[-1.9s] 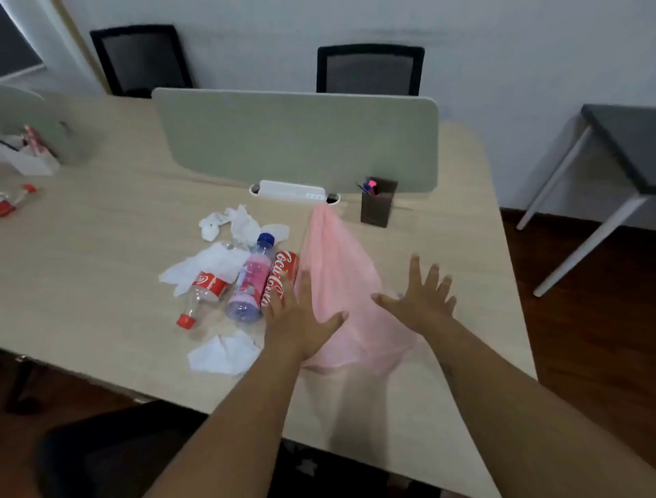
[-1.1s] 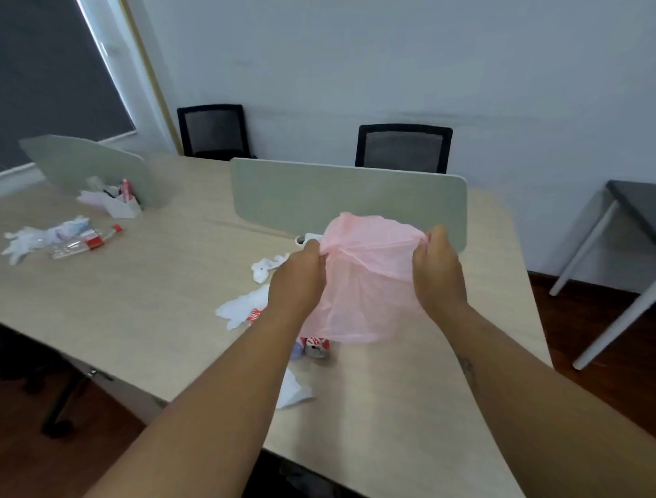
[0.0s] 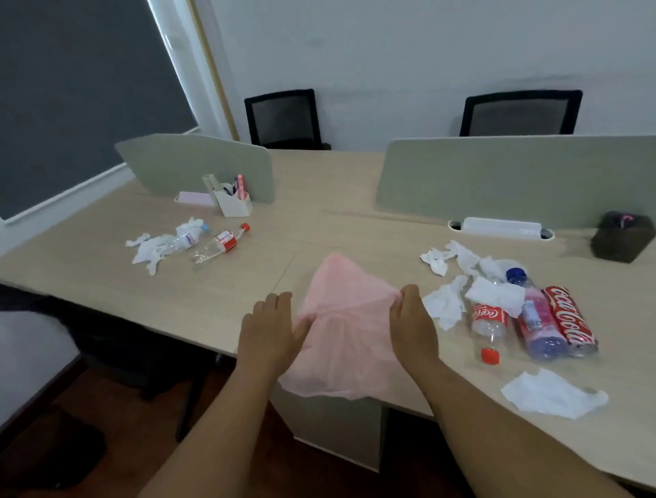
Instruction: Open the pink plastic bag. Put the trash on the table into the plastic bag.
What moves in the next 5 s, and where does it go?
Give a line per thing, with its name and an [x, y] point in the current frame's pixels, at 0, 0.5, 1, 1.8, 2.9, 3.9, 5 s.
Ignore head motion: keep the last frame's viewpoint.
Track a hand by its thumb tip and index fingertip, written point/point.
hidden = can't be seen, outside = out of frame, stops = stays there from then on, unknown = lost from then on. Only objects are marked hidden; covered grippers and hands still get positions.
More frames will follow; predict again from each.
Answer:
pink plastic bag: [346, 329] [334, 281] [309, 255] [318, 237] [325, 239] [369, 257] [388, 238]
small cola bottle with tissue: [489, 318] [489, 318] [489, 318] [489, 318] [489, 318] [489, 318] [376, 258]
left hand: [312, 312]/[290, 299] [328, 309]/[315, 282] [322, 237]/[326, 237] [318, 181]/[319, 180] [326, 185]/[322, 183] [350, 233]/[340, 238] [370, 201]/[366, 210]
right hand: [400, 297]/[400, 304] [360, 261]/[357, 269] [317, 217]/[327, 218] [376, 208]/[381, 210] [332, 193]/[353, 181] [427, 306]/[459, 274] [373, 281]/[369, 256]

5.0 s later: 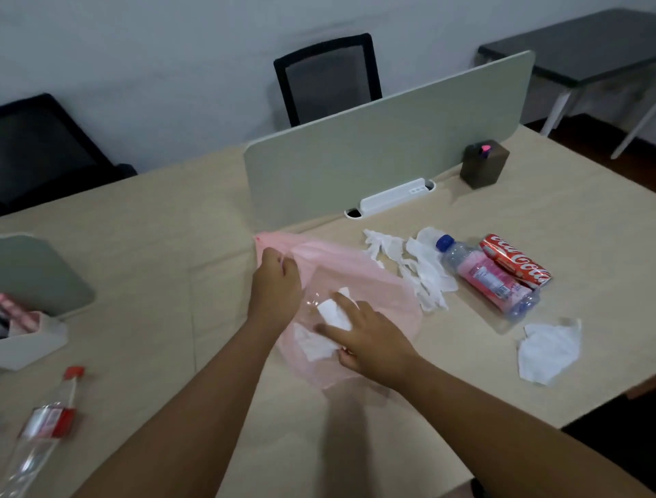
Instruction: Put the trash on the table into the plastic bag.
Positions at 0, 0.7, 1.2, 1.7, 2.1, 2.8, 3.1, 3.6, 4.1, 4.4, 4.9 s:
pink plastic bag: [343, 298] [310, 314] [332, 302] [338, 306] [346, 295] [314, 315] [315, 311] [333, 298] [355, 299] [358, 298] [360, 286]
small cola bottle with tissue: [330, 320] [340, 334] stops
crumpled white tissue: [425, 267] [425, 267] [425, 267] [415, 266] [339, 306] [341, 344] [341, 344] [341, 344] [341, 344] [341, 344] hidden
small crumpled white tissue: [379, 246] [379, 246] [379, 246] [379, 246] [379, 246] [379, 246] [394, 266] [359, 274] [359, 304] [359, 304] hidden
pink-label bottle with blue cap: [490, 279] [490, 279] [490, 279] [490, 279] [490, 279] [490, 279] [490, 279] [490, 279] [490, 279] [473, 268] [355, 289]
left hand: [284, 256]/[284, 270] [222, 307]/[216, 319] [269, 302]/[264, 312] [284, 290]/[278, 298] [287, 239]/[283, 252] [225, 283]/[221, 292] [240, 282]/[234, 291] [302, 234]/[292, 249] [322, 233]/[312, 247] [330, 230]/[319, 244] [323, 210]/[324, 228]
right hand: [343, 353]/[319, 324] [359, 316]/[365, 310] [379, 285]/[391, 250] [406, 286]/[408, 288] [339, 335]/[342, 334] [368, 283]/[364, 250] [380, 282]/[383, 284] [360, 288]/[364, 287] [406, 303]/[406, 251] [486, 310]/[480, 272] [368, 308]/[361, 278]

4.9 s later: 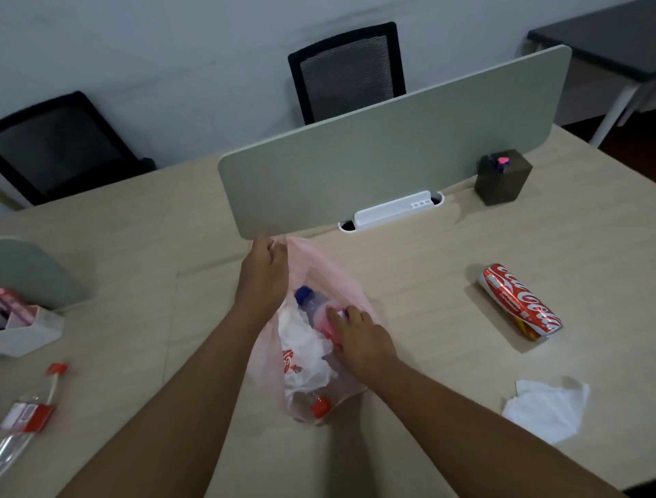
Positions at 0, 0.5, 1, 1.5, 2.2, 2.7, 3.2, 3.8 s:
pink plastic bag: [313, 323] [316, 321] [310, 326] [320, 332] [308, 339] [302, 332] [242, 255] [266, 303]
pink-label bottle with blue cap: [326, 316] [340, 344] stops
red Coca-Cola can: [520, 301] [505, 291] [328, 305] [352, 319] stops
flat white tissue: [547, 410] [547, 410] [547, 410] [547, 410] [311, 346] [270, 348] hidden hidden
left hand: [277, 236]/[279, 255] [306, 245]/[305, 261] [281, 241]/[283, 257] [318, 250]/[315, 265] [276, 258]/[272, 279] [248, 286]/[249, 271] [76, 207]/[86, 222] [148, 230]/[157, 251]
right hand: [335, 339]/[331, 306] [507, 330]/[518, 286] [329, 330]/[334, 293] [410, 363]/[418, 319] [310, 344]/[316, 318] [384, 319]/[384, 326] [346, 183]/[352, 196] [386, 233]/[386, 243]

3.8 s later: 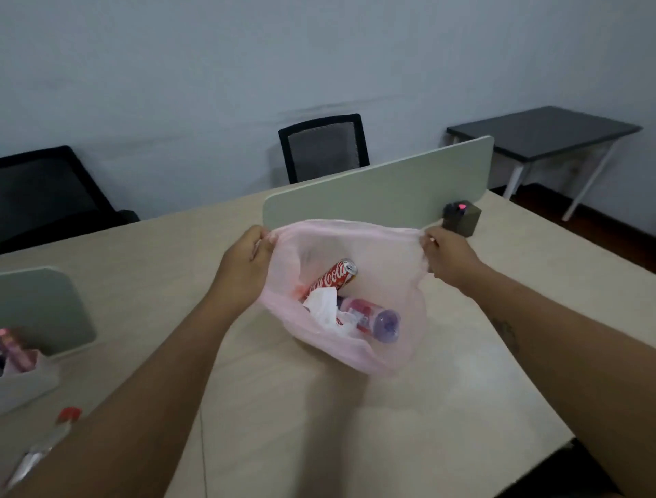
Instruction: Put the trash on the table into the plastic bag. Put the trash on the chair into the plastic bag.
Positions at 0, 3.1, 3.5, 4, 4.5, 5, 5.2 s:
pink plastic bag: [346, 293] hidden hidden hidden [472, 343] [505, 351] [490, 358]
bunch of crumpled white tissues: hidden hidden hidden hidden [635, 451] [435, 335] [422, 365]

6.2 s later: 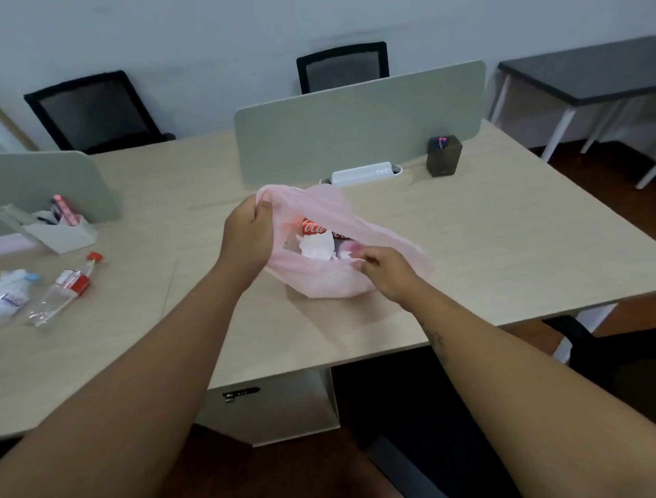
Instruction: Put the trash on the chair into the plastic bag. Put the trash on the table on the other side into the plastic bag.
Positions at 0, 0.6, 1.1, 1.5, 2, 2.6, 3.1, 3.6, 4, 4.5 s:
pink plastic bag: [333, 241] [358, 261] [335, 252] [327, 265] [357, 282] [370, 287] [359, 282] [346, 255] [269, 269] [117, 285]
black mesh office chair: [492, 421] [492, 421] [492, 421] [492, 421] [492, 421] [551, 421] [511, 358] [453, 358] [453, 358] hidden
left hand: [262, 194]/[275, 206] [293, 207]/[301, 220] [269, 210]/[279, 227] [258, 209]/[274, 221] [301, 215]/[310, 226] [330, 225]/[327, 236] [296, 218]/[295, 230] [269, 190]/[267, 221] [129, 230]/[140, 241] outside
right hand: [357, 263]/[347, 259] [407, 293]/[392, 264] [402, 268]/[405, 242] [409, 245]/[404, 244] [498, 310]/[488, 277] [618, 488]/[629, 497] [449, 368]/[473, 386] [397, 270]/[405, 242] [315, 193]/[316, 203] [139, 191]/[137, 194]

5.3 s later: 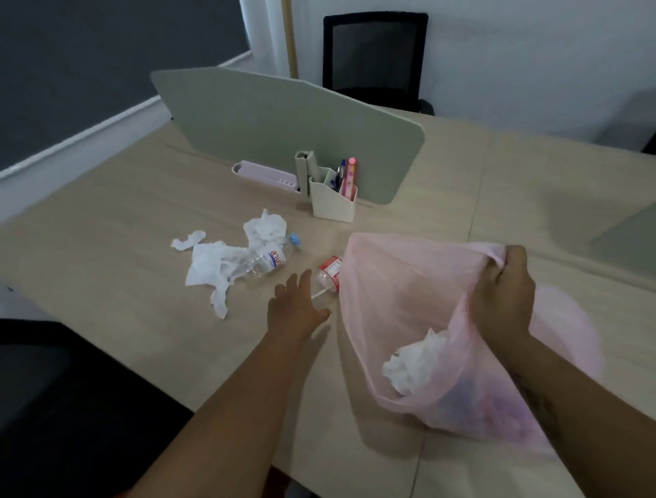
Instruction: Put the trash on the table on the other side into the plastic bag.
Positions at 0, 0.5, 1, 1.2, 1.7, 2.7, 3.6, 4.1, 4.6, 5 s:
pink plastic bag: [456, 339] [449, 293] [445, 302] [435, 304] [433, 298] [419, 308] [424, 311] [424, 309] [406, 294] [416, 298]
clear bottle with red cap and label: [328, 275] [326, 234] [403, 290] [391, 285] [391, 285] [391, 285] [391, 285] [391, 285] [391, 285] hidden
small water bottle with light blue cap: [269, 259] [269, 259] [269, 259] [269, 259] [336, 245] [343, 267] [343, 267] [343, 267] [343, 267] hidden
large white tissue: [214, 268] [214, 268] [214, 268] [214, 268] [214, 268] [279, 262] [349, 281] stops
white tissue wad: [264, 230] [264, 230] [264, 230] [264, 230] [264, 230] [264, 230] [282, 245] [389, 286] stops
small white tissue scrap: [188, 241] [188, 241] [188, 241] [188, 241] [188, 241] [188, 241] [188, 241] [188, 241] [211, 242] [359, 280]
left hand: [328, 310]/[306, 272] [301, 263]/[297, 236] [382, 293]/[379, 269] [318, 249]/[310, 241] [329, 269]/[330, 236] [278, 272]/[278, 264] [283, 259]/[283, 254] [356, 241]/[342, 209] [215, 245]/[211, 243] [376, 251]/[387, 265]
right hand: [499, 262]/[494, 266] [496, 215]/[493, 218] [455, 245]/[452, 239] [443, 248]/[441, 242] [466, 238]/[463, 240] [449, 264]/[447, 266] [459, 280]/[457, 285] [468, 267]/[463, 271] [417, 257]/[415, 261] [444, 247]/[442, 252]

